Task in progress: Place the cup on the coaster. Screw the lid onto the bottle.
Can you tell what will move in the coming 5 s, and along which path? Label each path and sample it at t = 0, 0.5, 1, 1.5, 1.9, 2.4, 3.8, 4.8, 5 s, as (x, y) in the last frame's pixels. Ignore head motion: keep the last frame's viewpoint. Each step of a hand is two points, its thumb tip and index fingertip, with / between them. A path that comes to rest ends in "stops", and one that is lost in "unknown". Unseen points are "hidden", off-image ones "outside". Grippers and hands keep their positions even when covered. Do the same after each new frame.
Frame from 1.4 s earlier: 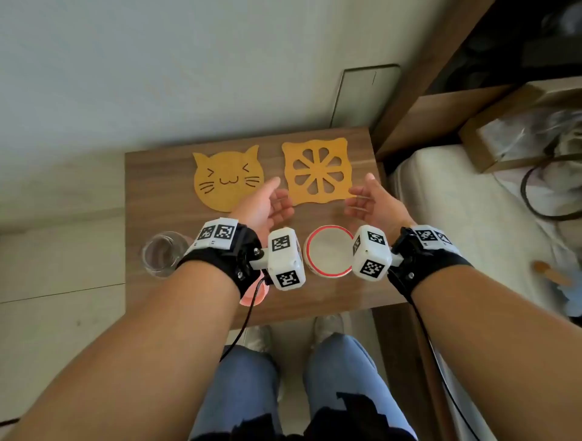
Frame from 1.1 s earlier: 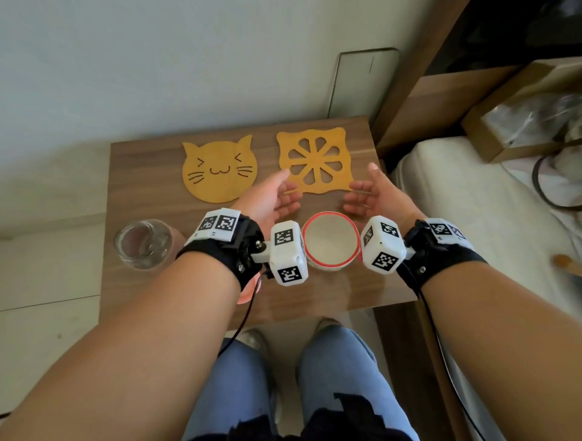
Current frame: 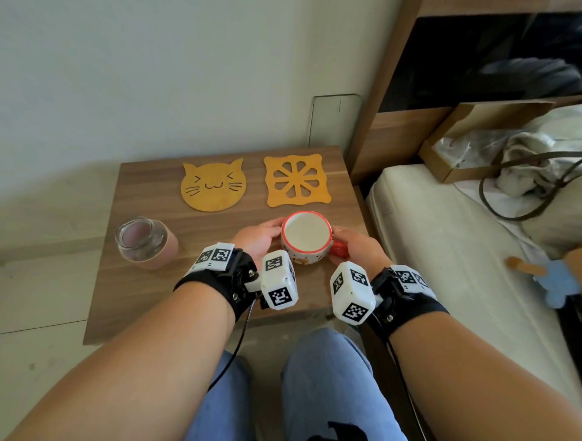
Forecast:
white mug with red rim and handle: (306, 237) (301, 194) (299, 168) stops
pink bottle lid: (231, 276) (231, 276) (231, 276) (231, 276) (231, 276) (231, 276) (160, 228) (126, 230) (131, 231)
left hand: (277, 230)/(288, 220) (273, 187)/(281, 179) (274, 163)/(281, 158) (272, 165)/(276, 159) (257, 168)/(256, 170) (210, 224)/(211, 226) (143, 218)/(143, 224) (131, 248)/(111, 219) (138, 250)/(111, 218)
right hand: (332, 234)/(325, 233) (328, 192)/(320, 186) (321, 159)/(317, 164) (322, 157)/(316, 165) (334, 167)/(333, 174) (282, 233)/(278, 243) (175, 212)/(181, 216) (141, 245)/(141, 226) (148, 250)/(155, 216)

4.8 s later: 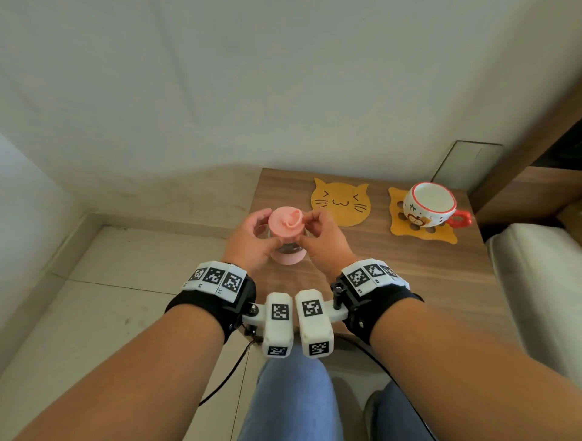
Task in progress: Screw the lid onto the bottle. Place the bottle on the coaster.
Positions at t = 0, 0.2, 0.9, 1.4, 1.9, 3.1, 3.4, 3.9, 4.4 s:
pink bottle lid: (286, 223) (287, 225) (286, 224) (312, 223) (321, 230) (333, 226) (347, 214) (353, 200) (350, 180)
clear bottle with pink base: (288, 250) (288, 250) (301, 241) (326, 240) (336, 244) (345, 244) (349, 239) (353, 221) (349, 198)
left hand: (285, 239)/(270, 211) (289, 242)/(270, 210) (301, 244)/(282, 213) (331, 236)/(308, 213) (328, 245)/(326, 217) (345, 238)/(331, 206) (342, 268)/(335, 216) (349, 238)/(340, 206) (345, 212)/(337, 185)
right hand: (293, 239)/(301, 222) (296, 245)/(305, 217) (284, 259)/(304, 228) (311, 265)/(326, 219) (324, 272)/(334, 222) (329, 271)/(341, 224) (336, 257)/(352, 214) (345, 239)/(358, 202) (344, 212)/(357, 184)

